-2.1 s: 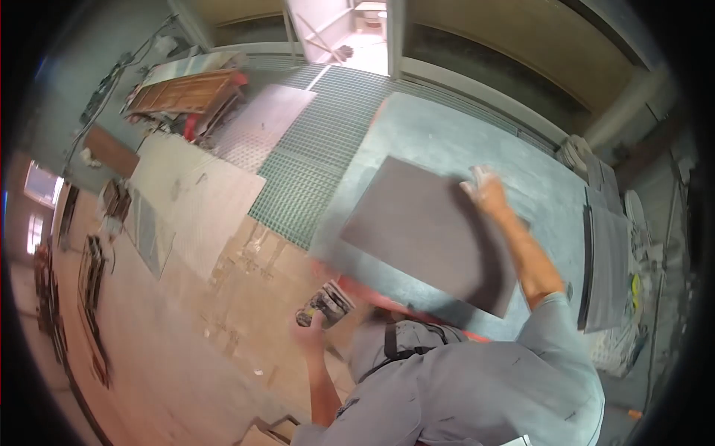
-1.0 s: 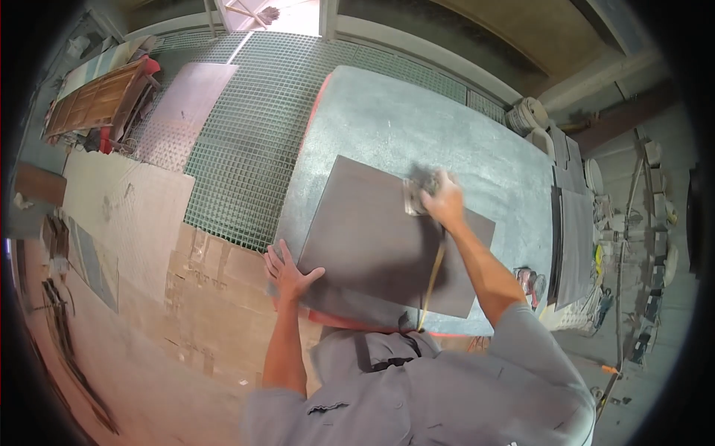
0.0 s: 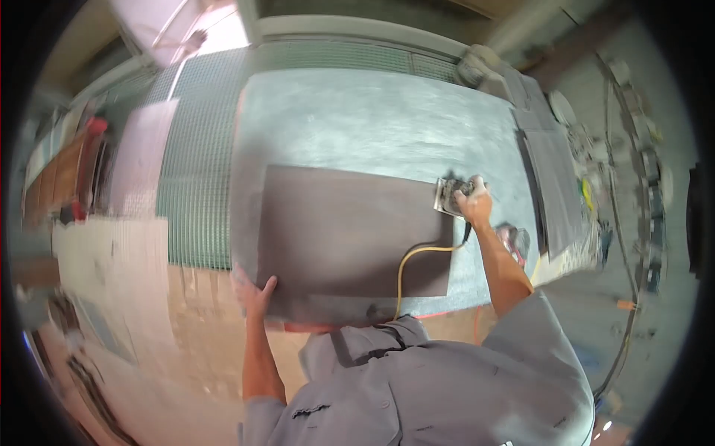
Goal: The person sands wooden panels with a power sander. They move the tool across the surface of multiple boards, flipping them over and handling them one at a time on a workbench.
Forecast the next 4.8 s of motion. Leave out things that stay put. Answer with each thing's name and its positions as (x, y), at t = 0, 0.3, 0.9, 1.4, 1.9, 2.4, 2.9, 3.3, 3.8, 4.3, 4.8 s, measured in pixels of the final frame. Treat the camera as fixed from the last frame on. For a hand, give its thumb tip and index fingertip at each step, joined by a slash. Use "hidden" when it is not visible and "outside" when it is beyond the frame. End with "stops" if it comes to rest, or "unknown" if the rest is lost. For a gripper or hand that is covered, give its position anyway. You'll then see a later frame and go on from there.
plain brown wooden panel: (353, 237) (341, 238) (356, 236) (341, 234) (352, 223) (346, 221) (363, 226) (359, 227) (369, 238) (371, 237) (371, 151)
green power sander: (456, 195) (341, 184) (338, 216) (422, 240) (257, 251) (405, 293) (282, 281) (376, 294) (445, 237) (443, 221) (489, 290)
left hand: (275, 279)/(235, 264) (284, 277)/(241, 262) (265, 271)/(235, 257) (279, 262)/(250, 249) (274, 246)/(257, 237) (268, 264)/(241, 251) (242, 261)/(242, 247) (273, 270)/(233, 254) (334, 282)/(351, 259) (344, 286)/(370, 267) (358, 208)/(372, 185)
right hand: (456, 192)/(469, 181) (343, 185)/(344, 161) (341, 218)/(341, 195) (425, 247)/(434, 225) (263, 246)/(252, 231) (410, 300)/(409, 288) (278, 295)/(267, 282) (368, 310)/(372, 288) (445, 235)/(456, 221) (442, 224)/(450, 205) (492, 294)/(508, 289)

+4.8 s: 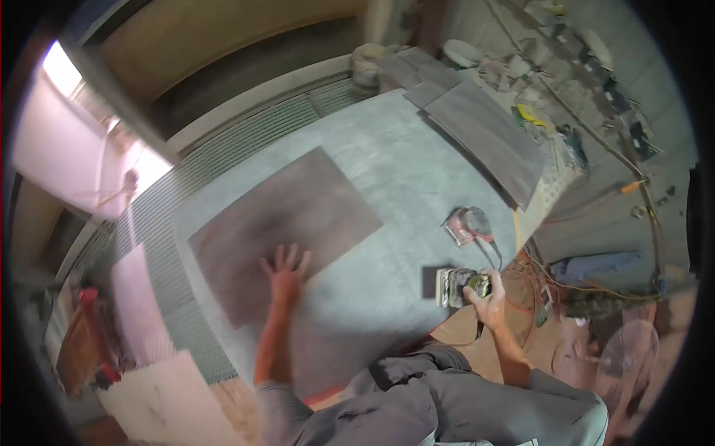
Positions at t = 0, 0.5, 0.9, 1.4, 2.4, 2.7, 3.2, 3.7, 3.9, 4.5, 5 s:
plain brown wooden panel: (286, 231) (267, 201) stops
green power sander: (464, 287) (441, 303) (454, 284) (442, 279) (277, 357) (273, 358) (270, 367) stops
red and black power sander: (467, 225) (467, 225) (467, 225) (467, 225) (494, 221) (493, 220) (503, 221) (503, 221) (503, 221) (503, 221) (494, 222)
brown panel with pale edges: (487, 136) (487, 136) (487, 136) (487, 136) (487, 136) (487, 136) (495, 139) (516, 119) (538, 101) (406, 263) (391, 288)
left hand: (309, 280)/(307, 255) (310, 259)/(297, 240) (382, 271)/(368, 262) (431, 290)/(415, 273) (266, 358)/(243, 348) (262, 362)/(227, 360) (291, 368)/(269, 383) (397, 274)/(374, 277) (404, 262)/(381, 267) (343, 349)/(343, 332) (349, 366)/(356, 361)
right hand: (467, 290)/(482, 276) (436, 312)/(447, 293) (437, 294)/(435, 279) (458, 263)/(454, 246) (489, 227)/(497, 202) (482, 226)/(493, 202) (506, 207)/(514, 183) (566, 155)/(566, 151) (590, 86)/(588, 86) (463, 171)/(461, 172) (484, 224)/(490, 194)

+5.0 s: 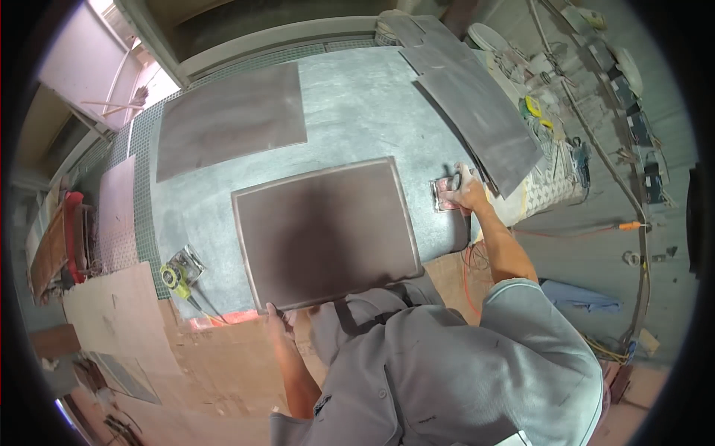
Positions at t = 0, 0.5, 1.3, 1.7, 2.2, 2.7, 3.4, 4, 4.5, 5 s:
red and black power sander: (449, 191) (440, 202) (401, 146) (417, 188) (433, 236) (402, 152) (433, 236) (369, 117) (314, 135) (389, 119)
brown panel with pale edges: (326, 234) (324, 224) (322, 226) (325, 225) (324, 225) (323, 226) (324, 224) (317, 225) (316, 222) (321, 227)
left hand: (265, 303)/(275, 301) (286, 248)/(241, 237) (299, 253)/(245, 238) (295, 251)/(242, 237) unknown
right hand: (442, 194)/(459, 165) (440, 203)/(452, 183) (394, 145)/(406, 132) (411, 192)/(422, 172) (429, 246)/(438, 222) (395, 153)/(406, 135) (430, 249)/(440, 226) (380, 132)/(376, 103) (341, 150)/(314, 131) (414, 139)/(393, 112)

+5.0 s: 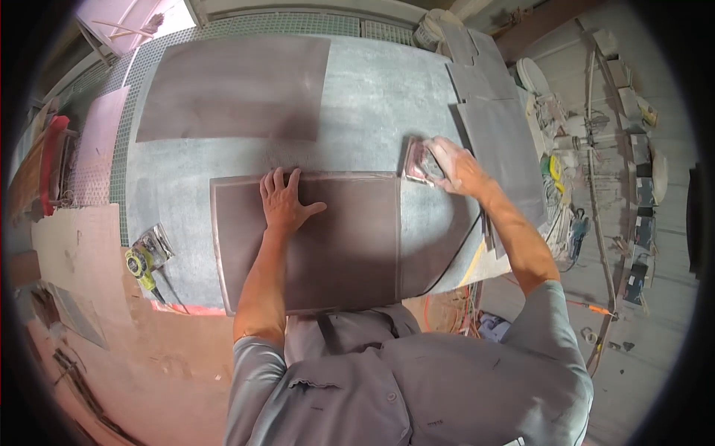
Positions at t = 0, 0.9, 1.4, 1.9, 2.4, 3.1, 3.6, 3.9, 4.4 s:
red and black power sander: (425, 161) (343, 161) (224, 176) (296, 164) (385, 162) (217, 175) (356, 163) (438, 172) (258, 292)
brown panel with pale edges: (308, 242) (308, 250) (293, 250) (304, 251) (307, 250) (296, 252) (305, 252) (311, 246) (306, 272)
left hand: (321, 206)/(296, 170) (263, 246)/(208, 231) (271, 243)/(215, 229) (267, 242)/(214, 226) (262, 247)/(205, 231) (270, 242)/(215, 226) (260, 244)/(208, 227) (256, 242)/(205, 225) (265, 307)/(247, 285)
right hand: (437, 179)/(426, 144) (350, 176)/(333, 148) (217, 186)/(215, 159) (302, 175)/(288, 147) (395, 171)/(381, 149) (208, 184)/(207, 157) (364, 173)/(351, 142) (427, 187)/(434, 160) (263, 315)/(260, 290)

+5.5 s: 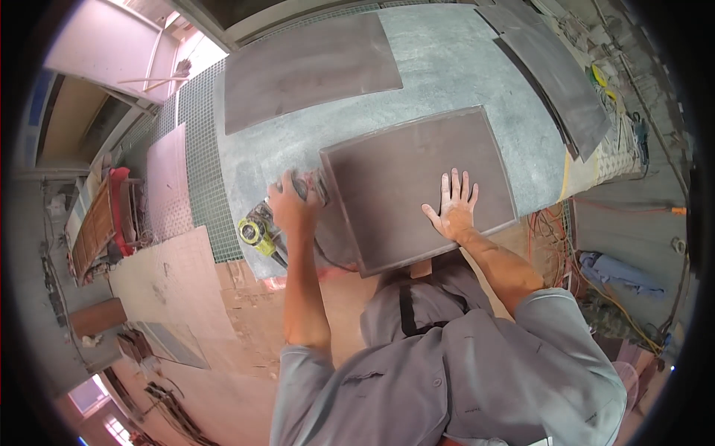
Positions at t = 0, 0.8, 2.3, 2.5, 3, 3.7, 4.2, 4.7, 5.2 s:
red and black power sander: (306, 190) (309, 183) (310, 173) (309, 173) (339, 262) (320, 202) (310, 185) (347, 301) (474, 270)
left hand: (309, 188)/(292, 173) (305, 184)/(285, 167) (312, 173)/(297, 156) (309, 170)/(293, 153) (344, 267)/(326, 246) (321, 206)/(306, 187) (314, 184)/(297, 166) (347, 303)/(320, 307) (411, 274)/(392, 263)

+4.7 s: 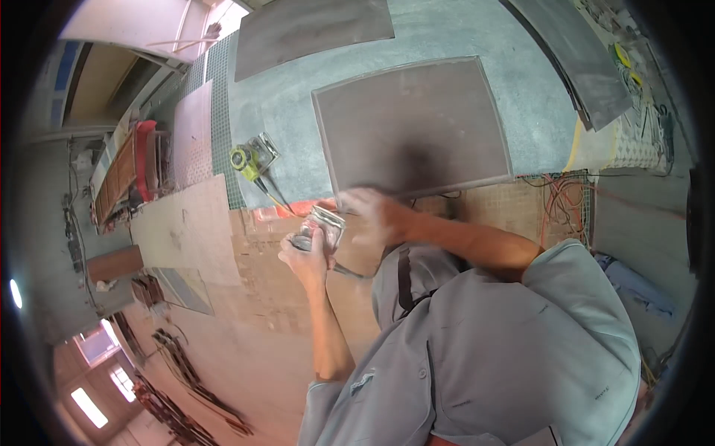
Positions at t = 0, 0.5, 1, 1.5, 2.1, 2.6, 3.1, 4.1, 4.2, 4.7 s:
red and black power sander: (320, 232) (453, 218) (395, 219) (447, 211) (434, 213) (366, 221) (430, 211) (366, 220) (372, 219) (514, 195)
left hand: (318, 232)/(294, 234) (386, 212)/(368, 199) (361, 181)/(341, 141) (355, 184)/(336, 144) (358, 183)/(337, 142) (362, 182)/(341, 141) (354, 185)/(335, 144) stops
right hand: (358, 236)/(345, 191) (463, 241)/(445, 216) (398, 239)/(384, 222) (456, 228)/(439, 213) (436, 227)/(423, 211) (366, 243)/(349, 228) (436, 227)/(423, 213) (373, 242)/(358, 224) (380, 241)/(364, 221) (522, 215)/(505, 185)

